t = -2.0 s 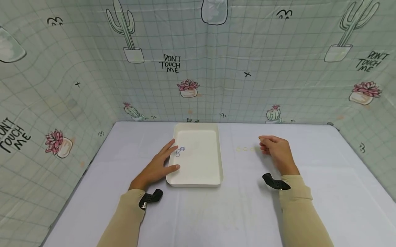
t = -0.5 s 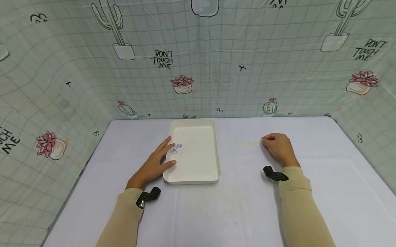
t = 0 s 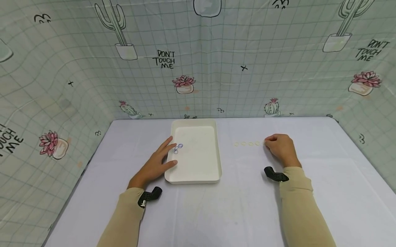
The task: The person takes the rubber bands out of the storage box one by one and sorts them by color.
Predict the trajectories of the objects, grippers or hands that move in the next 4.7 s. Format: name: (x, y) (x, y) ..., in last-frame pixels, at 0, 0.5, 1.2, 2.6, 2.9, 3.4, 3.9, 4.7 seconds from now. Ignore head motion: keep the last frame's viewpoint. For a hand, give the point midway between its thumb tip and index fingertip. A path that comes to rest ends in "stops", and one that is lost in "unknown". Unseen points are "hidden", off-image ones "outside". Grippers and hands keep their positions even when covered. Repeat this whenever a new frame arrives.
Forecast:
right hand: (265, 141) (269, 136) (250, 132) (193, 132) (191, 136) (188, 141) (187, 143) (187, 145)

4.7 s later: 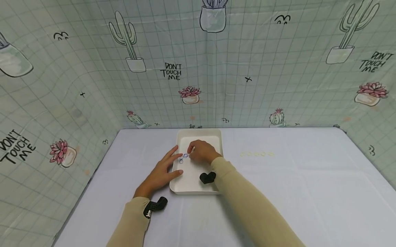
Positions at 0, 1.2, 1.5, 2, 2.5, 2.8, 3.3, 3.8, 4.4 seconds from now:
blue rubber band: (186, 155) (187, 155) (187, 153) (192, 149) (195, 147) (196, 147) (206, 149) (219, 151) (236, 152)
right hand: (192, 154) (189, 154) (190, 153) (193, 146) (197, 142) (199, 143) (208, 145) (221, 146) (237, 148)

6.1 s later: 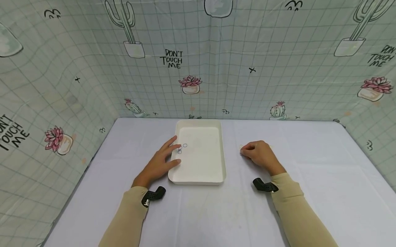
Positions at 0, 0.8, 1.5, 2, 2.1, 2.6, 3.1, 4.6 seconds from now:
right hand: (242, 151) (247, 147) (245, 146) (246, 142) (245, 142) (233, 137) (215, 133) (187, 140)

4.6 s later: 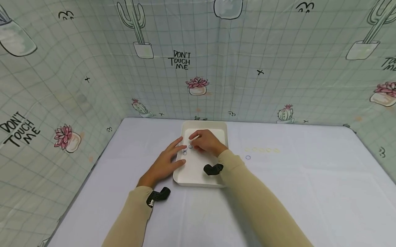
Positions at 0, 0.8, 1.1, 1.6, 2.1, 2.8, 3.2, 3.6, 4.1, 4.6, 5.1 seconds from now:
blue rubber band: (190, 147) (190, 147) (190, 147) (190, 147) (191, 146) (195, 143) (196, 139) (197, 132) (200, 131) (201, 136) (213, 143)
right hand: (192, 142) (192, 145) (193, 146) (194, 146) (194, 146) (197, 142) (198, 139) (197, 131) (200, 131) (203, 136) (214, 143)

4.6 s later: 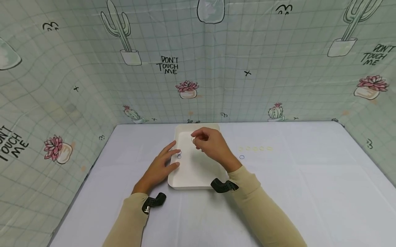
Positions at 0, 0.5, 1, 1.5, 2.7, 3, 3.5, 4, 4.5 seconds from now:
blue rubber band: (193, 139) (205, 145) (218, 144) (229, 147) (248, 148) (250, 151) (249, 154) (248, 156) (249, 157)
right hand: (195, 139) (206, 144) (218, 144) (229, 146) (248, 146) (251, 149) (250, 152) (248, 154) (250, 155)

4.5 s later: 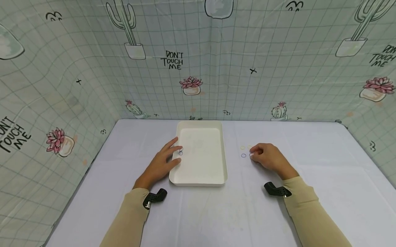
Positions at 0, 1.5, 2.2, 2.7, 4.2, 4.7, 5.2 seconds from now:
right hand: (252, 154) (250, 148) (245, 148) (240, 144) (207, 130) (190, 138) (184, 144)

